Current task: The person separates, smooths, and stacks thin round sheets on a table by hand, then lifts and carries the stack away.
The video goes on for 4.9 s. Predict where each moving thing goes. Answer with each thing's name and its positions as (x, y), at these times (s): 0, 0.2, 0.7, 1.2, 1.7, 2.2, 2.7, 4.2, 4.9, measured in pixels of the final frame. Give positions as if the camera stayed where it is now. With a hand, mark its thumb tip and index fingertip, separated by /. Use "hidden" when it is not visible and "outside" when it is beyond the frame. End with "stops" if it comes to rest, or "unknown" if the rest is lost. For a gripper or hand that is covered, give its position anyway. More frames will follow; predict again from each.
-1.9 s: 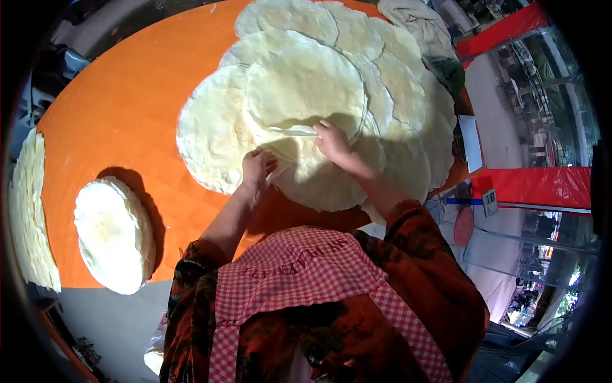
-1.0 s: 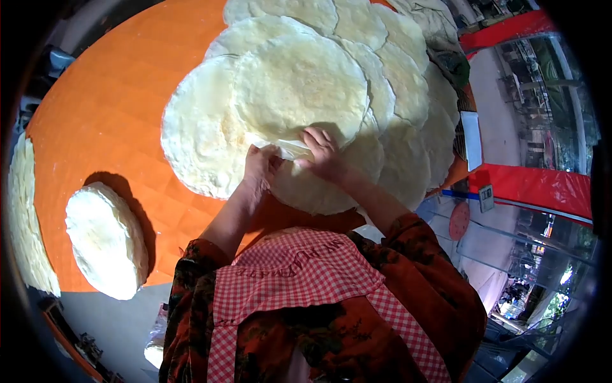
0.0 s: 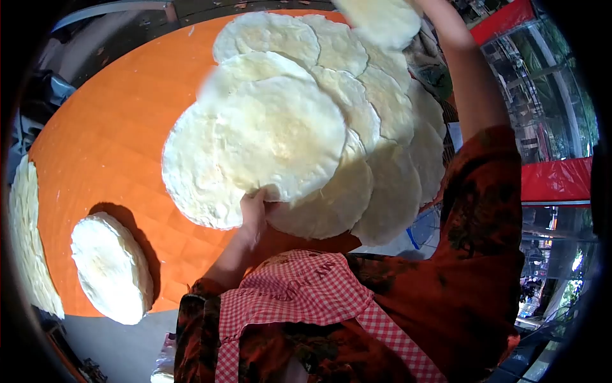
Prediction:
thin bunch of round dough sheets: (281, 139) (274, 143) (274, 136) (247, 130) (252, 184) (257, 192) (226, 215) (173, 253) (195, 228)
left hand: (264, 188)/(269, 188) (260, 193)/(263, 192) (264, 198)/(270, 195) (228, 198)/(225, 189) (219, 225)/(218, 216) (224, 239)/(231, 230) (166, 237)/(179, 224) (182, 263)/(185, 258) (186, 263)/(187, 255)
right hand: outside (330, 59)/(325, 55) (298, 188)/(296, 180) (282, 143)/(283, 148) (309, 154)/(304, 158) (307, 179)/(303, 168) (288, 206)/(281, 203) (159, 274)/(150, 269) (173, 259)/(172, 251)

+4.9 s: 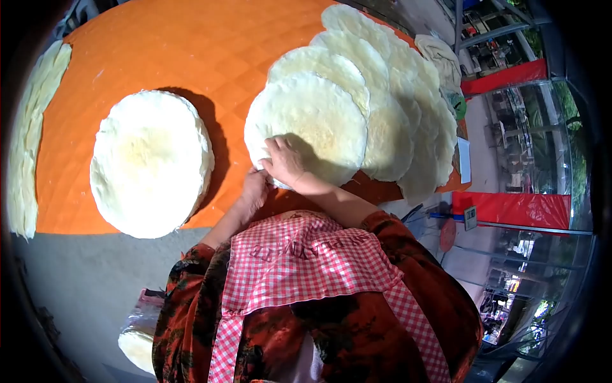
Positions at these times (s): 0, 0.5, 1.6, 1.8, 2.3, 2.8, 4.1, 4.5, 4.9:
thin bunch of round dough sheets: (306, 129) (308, 128) (311, 134) (304, 135) (309, 135) (309, 144) (147, 163) stops
left hand: (269, 167)/(270, 161) (268, 159)/(272, 159) (277, 171)/(272, 159) (275, 170)/(271, 158) (282, 169)/(278, 157) (267, 156)/(267, 148) (111, 208)/(100, 202) (127, 209)/(112, 203) (292, 148)/(291, 141)
right hand: (267, 154)/(269, 145) (277, 179)/(273, 162) (364, 107)/(369, 107) (352, 116)/(357, 113) (360, 167)/(351, 170) (358, 150)/(354, 133) (182, 193)/(172, 167) (326, 113)/(326, 109) (357, 81)/(357, 79)

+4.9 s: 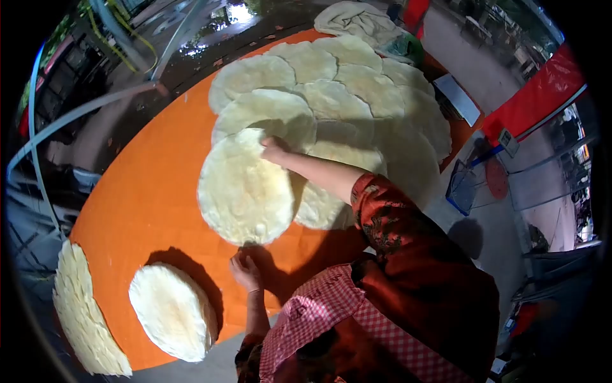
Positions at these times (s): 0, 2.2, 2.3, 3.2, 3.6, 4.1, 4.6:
pile of round dough sheets: (246, 187) (328, 156) (331, 174) (292, 158) (297, 200) (275, 214) (270, 220)
thin round dough sheet: (397, 163) (397, 163) (397, 163) (397, 163) (401, 169) (419, 164) (303, 175)
left hand: (245, 259)/(241, 255) (238, 238)/(232, 238) (238, 238)/(232, 239) (273, 258)/(300, 235) (286, 248)/(289, 237) (249, 270)/(249, 266) (256, 286)/(265, 269)
right hand: (263, 149)/(264, 145) (374, 135)/(369, 136) (373, 154)/(375, 150) (341, 196)/(336, 190) (423, 181)/(429, 177) (447, 146)/(438, 140) (350, 169)/(344, 154)

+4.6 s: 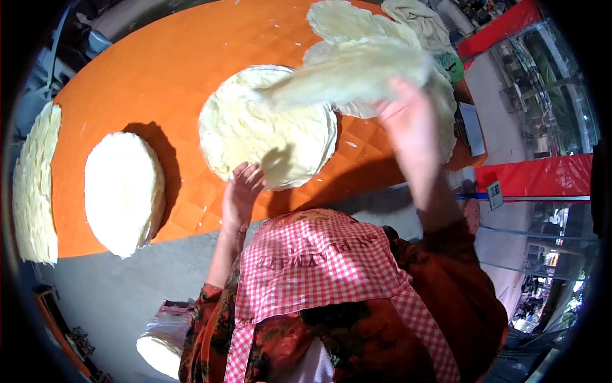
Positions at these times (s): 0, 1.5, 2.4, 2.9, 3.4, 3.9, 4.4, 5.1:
stack of pale round dough sheets: hidden hidden (245, 115) (250, 126) (250, 107) (245, 90) (254, 113) (250, 122)
left hand: (231, 175)/(247, 164) (232, 168)/(239, 163) (241, 163)/(252, 155) (229, 163)/(242, 156) (241, 194)/(239, 192) (241, 190)/(237, 185) (249, 176)/(247, 178) (246, 172)/(248, 173)
right hand: (399, 76)/(396, 66) (272, 12)/(271, 13) (260, 155)/(249, 144) (270, 167)/(258, 143) (277, 135)/(267, 132) (283, 101)/(268, 98) (277, 143)/(271, 141) (269, 179)/(258, 159)

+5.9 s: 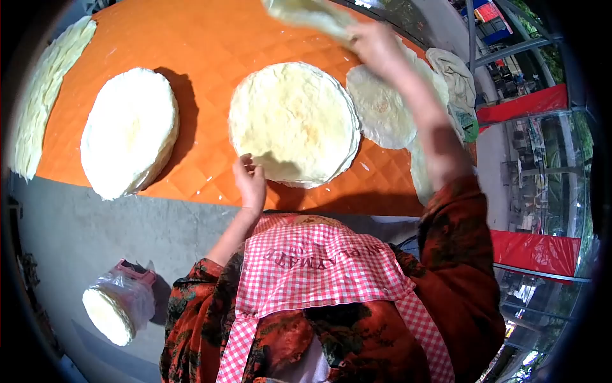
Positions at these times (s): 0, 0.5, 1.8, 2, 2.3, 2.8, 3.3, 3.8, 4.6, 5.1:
stack of pale round dough sheets: (311, 15) (292, 101) (292, 104) (307, 59) (285, 94) (307, 33) (293, 105) (292, 111) (295, 109) (296, 118)
left hand: (260, 167)/(251, 156) (255, 164)/(241, 154) (281, 162)/(279, 158) (273, 160)/(267, 153) (242, 150)/(236, 149) (240, 148)/(234, 142) (251, 157)/(240, 152) (259, 151)/(263, 148) (266, 178)/(268, 181) (274, 174)/(277, 170)
right hand: (354, 39)/(345, 34) (309, 140)/(299, 136) (300, 140)/(300, 136) (339, 58)/(331, 59) (305, 141)/(295, 139) (348, 78)/(333, 72) (309, 134)/(303, 136) (285, 170)/(293, 142) (318, 156)/(305, 154) (302, 156)/(295, 154)

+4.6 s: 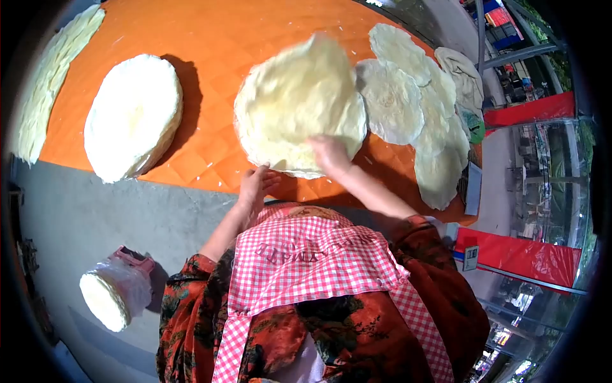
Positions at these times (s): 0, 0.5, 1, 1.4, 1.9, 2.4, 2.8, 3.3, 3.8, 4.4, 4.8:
stack of pale round dough sheets: (298, 98) (299, 106) (298, 104) (313, 74) (296, 132) (310, 134) (301, 133) (108, 88) (123, 114) (131, 113) (131, 113)
left hand: (266, 166)/(268, 169) (274, 162)/(278, 158) (278, 156)/(284, 151) (244, 132)/(247, 118) (245, 149)/(245, 147) (244, 151)/(251, 149) (249, 150)/(246, 142) (67, 143)/(68, 138) (101, 167)/(99, 166) (245, 144)/(244, 141) (261, 134)/(263, 132)
right hand: (320, 146)/(307, 143) (303, 144)/(297, 142) (304, 154)/(303, 150) (380, 33)/(365, 20) (360, 125)/(350, 120) (360, 136)/(348, 132) (352, 132)/(354, 118) (154, 40)/(160, 24) (160, 90)/(163, 88) (290, 171)/(292, 149) (286, 169)/(294, 138)

